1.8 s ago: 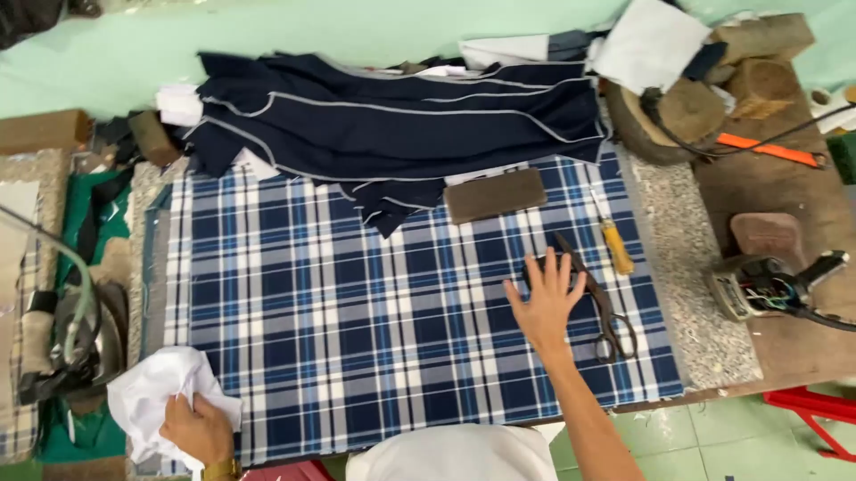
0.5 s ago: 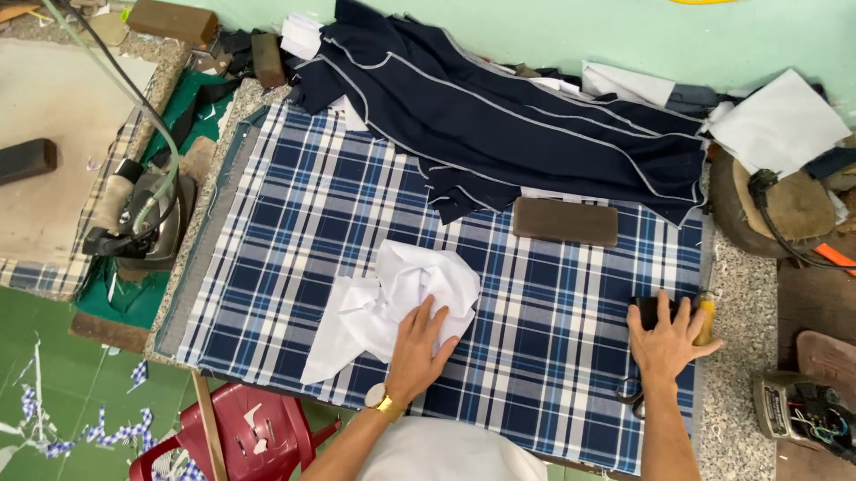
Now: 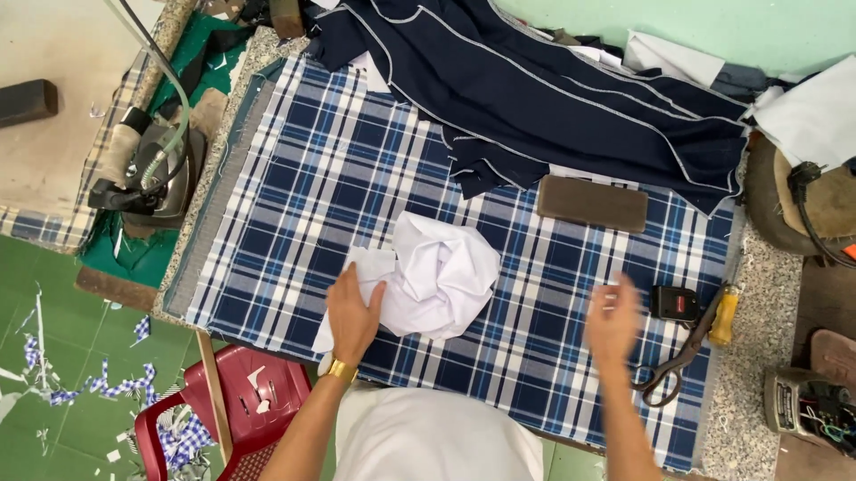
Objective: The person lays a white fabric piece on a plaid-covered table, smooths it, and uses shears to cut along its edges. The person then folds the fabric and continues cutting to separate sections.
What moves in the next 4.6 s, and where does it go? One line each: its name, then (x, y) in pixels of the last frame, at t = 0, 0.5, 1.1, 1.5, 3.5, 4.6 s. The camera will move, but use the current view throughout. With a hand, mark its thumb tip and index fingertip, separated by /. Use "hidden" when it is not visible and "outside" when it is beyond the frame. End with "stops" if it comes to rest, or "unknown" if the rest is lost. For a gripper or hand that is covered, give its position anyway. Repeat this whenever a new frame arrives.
white fabric piece: (425, 278) (409, 223) (383, 214) (368, 242) (375, 93) (371, 204)
left hand: (383, 283)/(356, 265) (283, 225)/(289, 216) (323, 270)/(319, 286) (237, 293)/(239, 319) outside (239, 248)/(228, 230)
right hand: (599, 288)/(613, 273) (527, 232)/(519, 229) (437, 258)/(461, 247) (484, 248)/(475, 240) unknown

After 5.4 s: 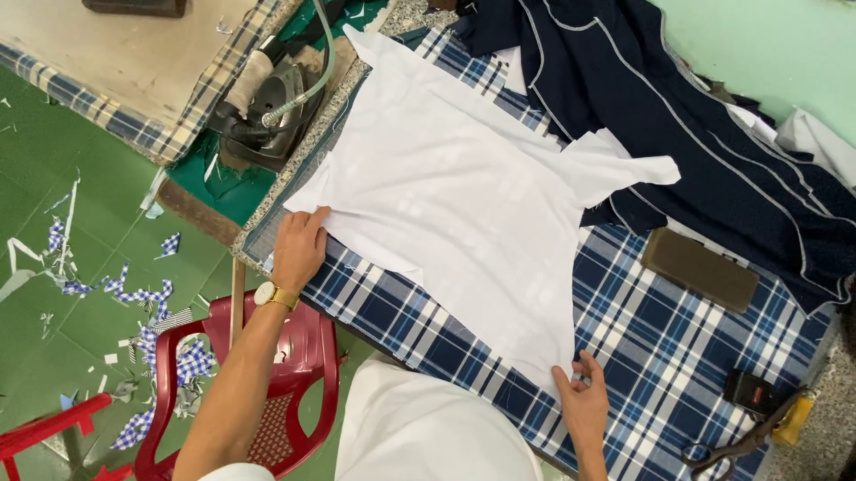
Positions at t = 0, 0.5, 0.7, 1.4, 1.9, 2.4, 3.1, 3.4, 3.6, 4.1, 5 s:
white fabric piece: (461, 194) (457, 207) (452, 210) (447, 210) (448, 210) (448, 210) (448, 210) (448, 210) (447, 206) (455, 204) (446, 221)
left hand: (322, 228)/(328, 213) (297, 243)/(302, 239) (282, 256)/(286, 256) (351, 219)/(336, 190) (314, 215)/(281, 195) (320, 217)/(295, 198) (406, 147)/(392, 117) (297, 223)/(271, 209) (292, 247)/(261, 242) (321, 258)/(312, 269) (322, 245)/(300, 220)
right hand: (558, 366)/(585, 353) (559, 379)/(574, 362) (549, 386)/(565, 366) (499, 348)/(515, 319) (543, 315)/(559, 291) (516, 228)/(532, 204) (524, 236)/(551, 209) (527, 366)/(537, 350) (511, 385)/(518, 367) (529, 376)/(528, 370) (519, 359)/(530, 327)

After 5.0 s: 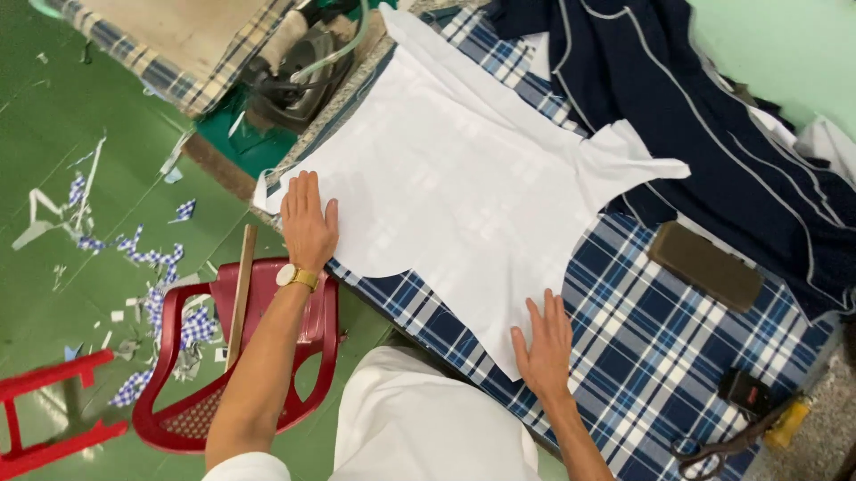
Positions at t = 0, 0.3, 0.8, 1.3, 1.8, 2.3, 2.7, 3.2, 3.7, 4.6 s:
large dark shears: (742, 436) (742, 436) (776, 446) (800, 468) (735, 478) (663, 443) (667, 441) (665, 443) (611, 419) (598, 413)
left hand: (333, 202)/(314, 176) (345, 209)/(327, 181) (378, 214)/(362, 192) (496, 352)/(487, 329) (500, 427)/(488, 403) (556, 382)/(538, 368) (552, 370)/(540, 373) (551, 394)/(540, 380) (544, 401)/(537, 379) (542, 406)/(535, 382)
right hand: (514, 331)/(528, 302) (512, 339)/(531, 311) (687, 448)/(708, 445) (710, 476)/(736, 463) outside/(684, 459) (661, 439)/(615, 409) (678, 441)/(634, 419) (675, 444)/(639, 427) (625, 439)/(600, 406) (617, 437)/(596, 407)

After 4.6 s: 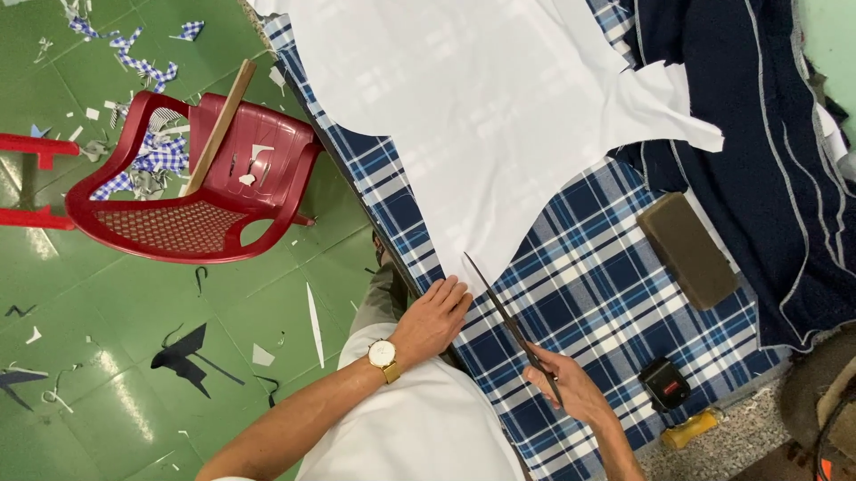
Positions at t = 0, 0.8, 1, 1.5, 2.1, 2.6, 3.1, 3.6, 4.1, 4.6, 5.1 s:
large dark shears: (516, 330) (515, 333) (516, 332) (494, 303) (462, 250) (440, 218) (423, 186) (403, 144) (376, 101) (360, 69) (342, 41)
left hand: (466, 321)/(470, 295) (466, 318)/(470, 295) (465, 318)/(468, 295) (462, 321)/(466, 297) (463, 317)/(464, 296) (465, 309)/(457, 305) (463, 304)/(452, 308) (467, 303)/(453, 309) (464, 301)/(454, 308) (473, 301)/(449, 302) (476, 300)/(467, 297)
right hand: (525, 370)/(519, 344) (520, 374)/(517, 346) (518, 370)/(515, 348) (493, 335)/(489, 323) (460, 278)/(456, 288) (434, 243)/(439, 261) (417, 209)/(427, 230) (399, 162)/(400, 188) (370, 111)/(379, 145) (350, 76)/(366, 113) (334, 48)/(348, 91)

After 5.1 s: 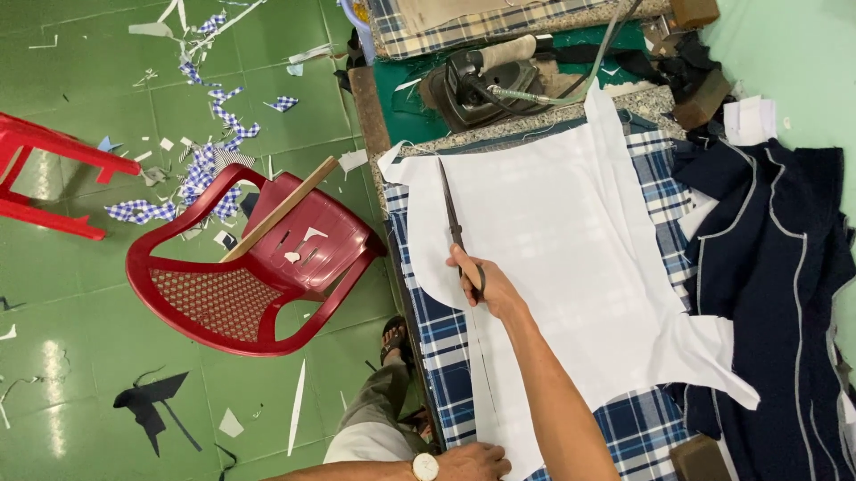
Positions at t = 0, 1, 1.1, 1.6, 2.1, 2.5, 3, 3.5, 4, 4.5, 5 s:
large dark shears: (457, 234) (612, 447) (613, 471) outside outside outside outside outside outside outside (587, 467)
narrow white fabric strip: hidden (443, 274) (426, 286) (260, 382) (341, 380) stops
left hand: outside/(496, 479) (458, 352)/(463, 353) (435, 361)/(443, 360) (242, 443)/(243, 443) (336, 381)/(331, 357) outside/(508, 446) outside/(534, 469) stops
right hand: (453, 245)/(445, 267) outside/(584, 455) outside/(587, 475) outside outside outside outside outside outside outside outside

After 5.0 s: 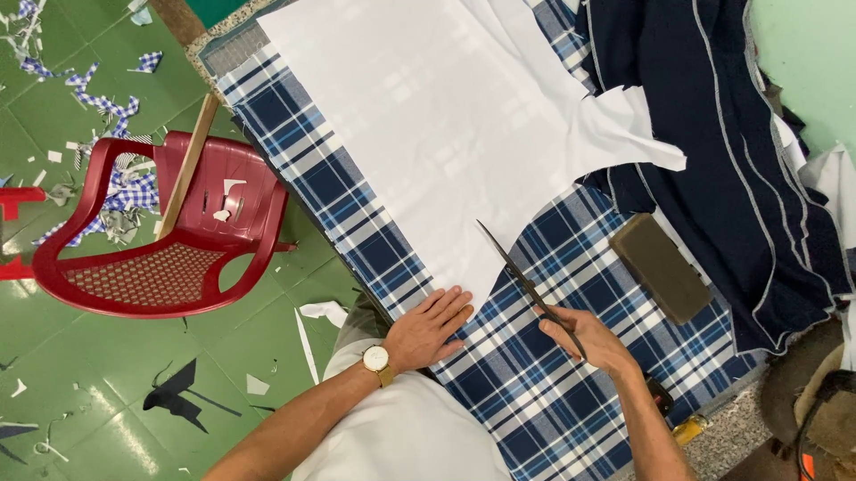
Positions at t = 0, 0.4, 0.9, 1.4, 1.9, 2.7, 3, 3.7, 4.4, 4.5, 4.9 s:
large dark shears: (531, 290) (519, 274) (504, 254) (480, 228) (460, 203) (443, 173) (430, 159) (400, 114) (383, 88) (376, 80) (357, 52)
left hand: (467, 342)/(477, 307) (466, 343)/(476, 307) (466, 343)/(474, 306) (463, 347)/(472, 306) (448, 329)/(456, 290) (383, 224)/(387, 182) (380, 223)/(386, 180) (377, 220)/(383, 177) stops
right hand: (541, 325)/(542, 315) (528, 308)/(532, 299) (508, 287)/(513, 279) (481, 255)/(479, 264) (458, 226)/(464, 241) (441, 196)/(451, 210) (427, 176)/(438, 195) (400, 134)/(414, 164) (380, 104)/(399, 142) (375, 98)/(395, 135) (355, 67)/(377, 109)

